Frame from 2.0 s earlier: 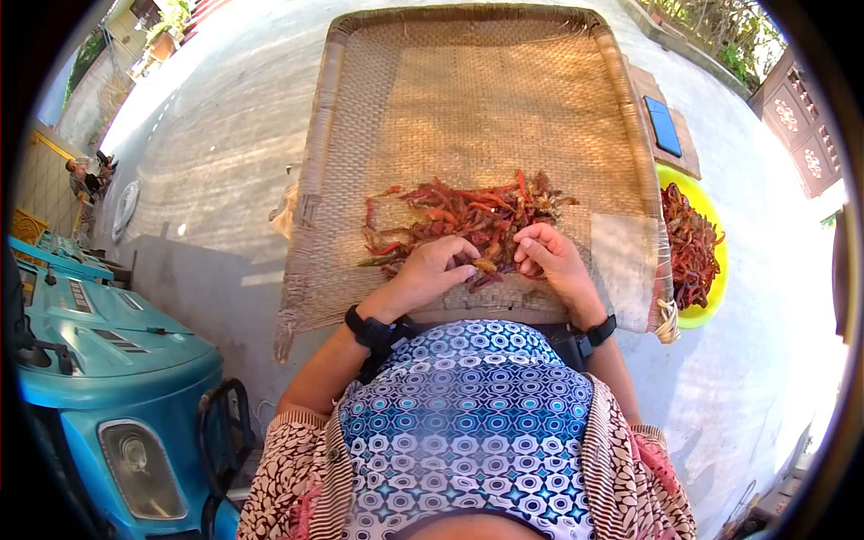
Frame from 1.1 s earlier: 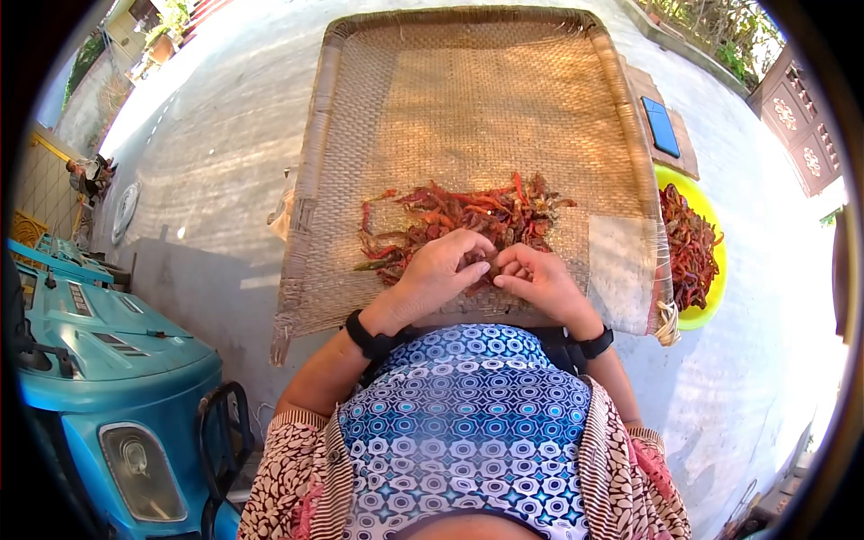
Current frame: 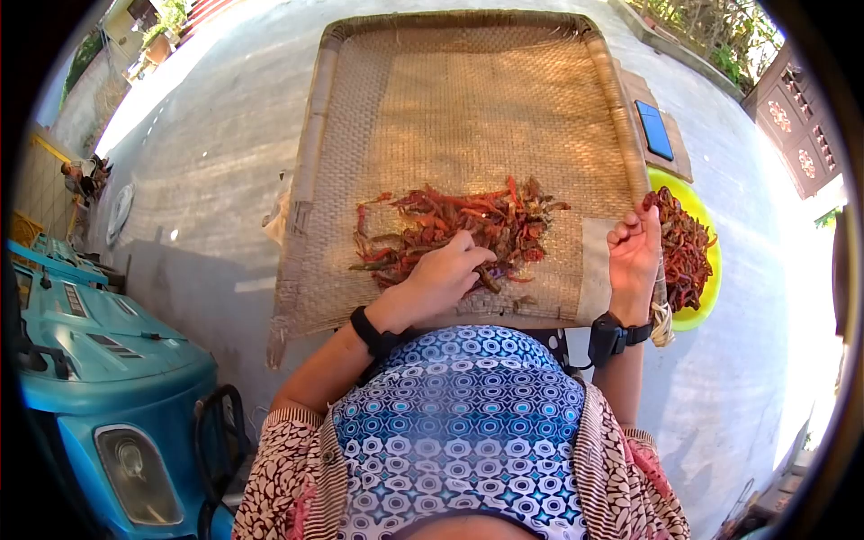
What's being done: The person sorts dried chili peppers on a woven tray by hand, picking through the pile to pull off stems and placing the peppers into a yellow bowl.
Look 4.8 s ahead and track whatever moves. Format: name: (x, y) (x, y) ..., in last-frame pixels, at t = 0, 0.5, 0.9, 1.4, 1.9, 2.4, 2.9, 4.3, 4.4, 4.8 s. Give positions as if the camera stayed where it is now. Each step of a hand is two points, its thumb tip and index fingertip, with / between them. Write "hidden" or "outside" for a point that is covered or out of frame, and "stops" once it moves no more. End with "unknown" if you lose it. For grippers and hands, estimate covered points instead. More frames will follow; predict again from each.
yellow-brown dried chili: (487, 279) (494, 269) (498, 269) (666, 223) hidden hidden hidden hidden hidden hidden
left hand: (476, 275)/(488, 260) (481, 266)/(481, 257) (481, 272)/(482, 259) (370, 227)/(363, 212) (417, 224)/(418, 214) (428, 222)/(426, 215) (455, 231)/(454, 220) (500, 226)/(504, 222) (502, 233)/(507, 228) (498, 235)/(496, 226)
right hand: (654, 211)/(638, 208) (509, 269)/(513, 266) (511, 273)/(515, 272) (675, 227)/(665, 217) (605, 222)/(596, 215) (537, 235)/(530, 234) (509, 249)/(503, 245) (527, 236)/(522, 232) (523, 238)/(515, 241) (519, 250)/(511, 255)

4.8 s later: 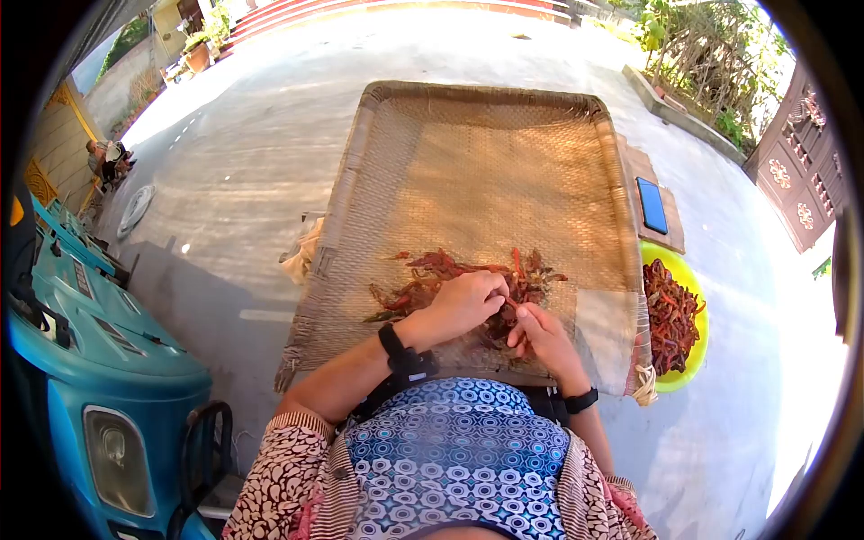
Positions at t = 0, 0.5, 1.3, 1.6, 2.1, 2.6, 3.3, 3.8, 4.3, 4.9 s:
slim orange-brown dried chili: (512, 304) (620, 264) hidden hidden hidden hidden hidden hidden hidden hidden
bright red dried chili: hidden (474, 269) (489, 269) (497, 290) (506, 299) (596, 286) (593, 273) hidden hidden hidden
small red dried chili: hidden hidden hidden hidden hidden hidden hidden hidden (485, 293) (521, 324)
left hand: (500, 299)/(499, 292) (465, 274)/(468, 263) (473, 280)/(472, 274) (489, 299)/(486, 290) (499, 315)/(498, 311) (498, 319)/(504, 316) (480, 306)/(485, 296) (480, 301)/(483, 291) (488, 301)/(485, 294) (514, 324)/(514, 320)
right hand: (517, 314)/(510, 318) (628, 280)/(616, 274) (551, 301)/(542, 298) (530, 299)/(522, 294) (523, 305)/(518, 306) (605, 293)/(595, 284) (610, 287)/(602, 280) (617, 296)/(609, 288) (566, 312)/(560, 304) (529, 335)/(523, 338)

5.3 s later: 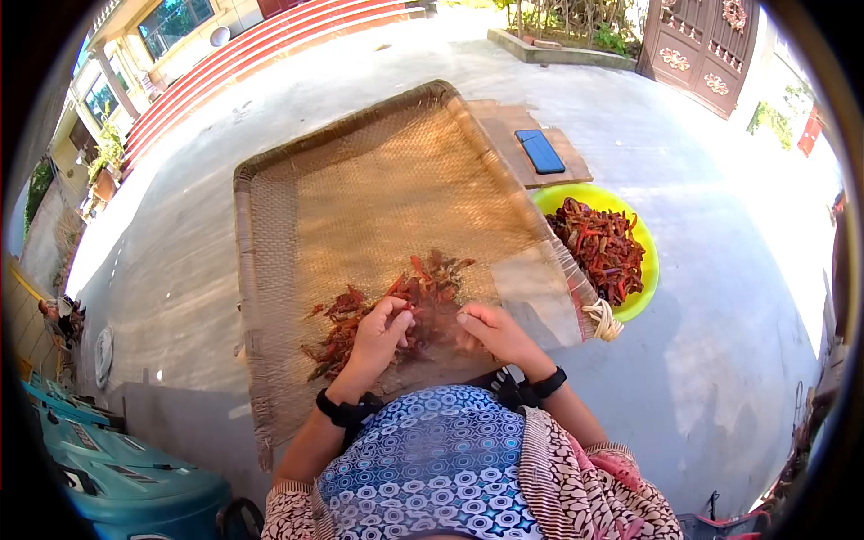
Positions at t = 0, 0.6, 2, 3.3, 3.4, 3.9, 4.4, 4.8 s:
reddish-brown dried chili: hidden hidden (392, 300) (419, 328) (418, 338) hidden hidden hidden
left hand: (409, 314)/(411, 313) (415, 324)/(415, 327) (396, 327)/(396, 312) (411, 337)/(416, 332) (412, 345)/(417, 341) (334, 308)/(327, 295) (341, 316)/(336, 307) (340, 317)/(335, 306)
right hand: (461, 318)/(459, 330) (502, 269)/(488, 273) (559, 256)/(576, 240) (426, 331)/(424, 325) (425, 337)/(422, 332) (576, 229)/(561, 226) (461, 293)/(454, 293) (440, 321)/(433, 320)

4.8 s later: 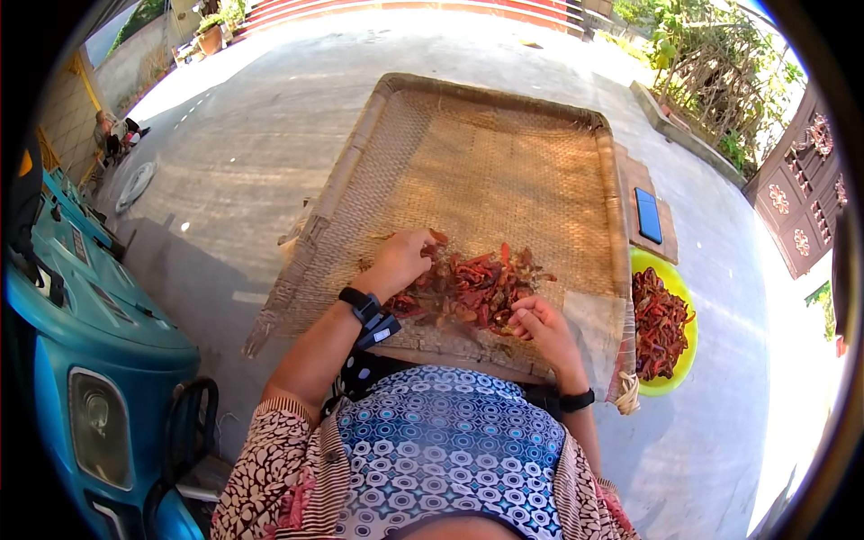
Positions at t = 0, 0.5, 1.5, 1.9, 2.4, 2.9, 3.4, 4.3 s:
wrinkled dark red dried chili: (431, 251) (488, 298) (500, 318) (644, 298) hidden hidden hidden hidden
short red dried chili: hidden hidden hidden hidden (463, 285) (488, 304) hidden hidden
left hand: (428, 260)/(427, 248) (486, 305)/(483, 296) (477, 311)/(481, 305) (417, 292)/(416, 282) (468, 294)/(463, 288) (482, 296)/(481, 297) (486, 297)/(483, 294) (395, 260)/(400, 249)
right hand: (520, 311)/(513, 307) (496, 301)/(492, 302) (515, 311)/(511, 323) (653, 304)/(643, 293) (497, 300)/(490, 299) (497, 301)/(491, 303) (637, 297)/(625, 288) (644, 294)/(632, 283)

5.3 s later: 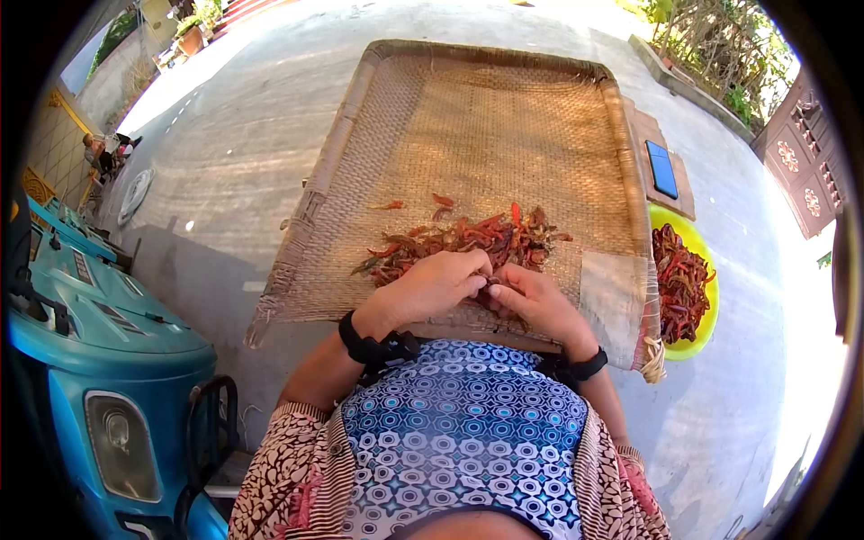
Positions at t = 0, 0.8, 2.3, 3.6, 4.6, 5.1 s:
long thin brown dried chili: hidden hidden hidden hidden (498, 264) (558, 276)
left hand: (484, 282)/(487, 277) (390, 255)/(385, 251) (408, 252)/(413, 247) (472, 284)/(470, 281) (473, 271)/(467, 278) (468, 279)/(467, 271)
right hand: (495, 286)/(492, 290) (643, 255)/(631, 246) (637, 254)/(628, 246) (506, 280)/(503, 289) (531, 262)/(522, 273) (565, 250)/(552, 254)

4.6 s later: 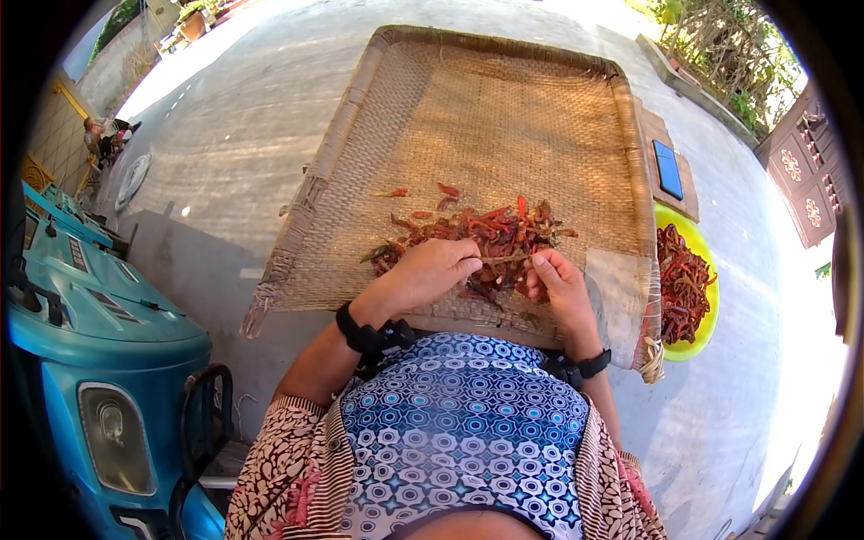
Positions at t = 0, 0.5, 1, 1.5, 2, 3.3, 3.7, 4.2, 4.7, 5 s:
long thin brown dried chili: (505, 258) (564, 272) (655, 226) (657, 232) hidden hidden hidden hidden hidden hidden
thin dark dried chili: hidden hidden hidden hidden hidden (505, 273) (520, 268) (656, 249) hidden hidden
stubby orange dried chili: hidden hidden hidden hidden hidden (494, 249) (488, 247) (496, 254) (509, 276) (502, 276)
left hand: (479, 264)/(472, 271) (474, 272)/(472, 263) (468, 279)/(474, 272) (472, 291)/(473, 274) (481, 275)/(471, 260) (495, 264)/(480, 261) (487, 261)/(475, 256) (492, 267)/(501, 243) (499, 274)/(515, 265) (495, 273)/(506, 268)
right hand: (538, 257)/(528, 267) (572, 246)/(559, 250) (645, 248)/(637, 243) (648, 251)/(642, 247) (682, 254)/(670, 237) (518, 276)/(515, 280) (534, 269)/(529, 267) (662, 253)/(651, 242) (519, 275)/(512, 271) (511, 278)/(509, 281)

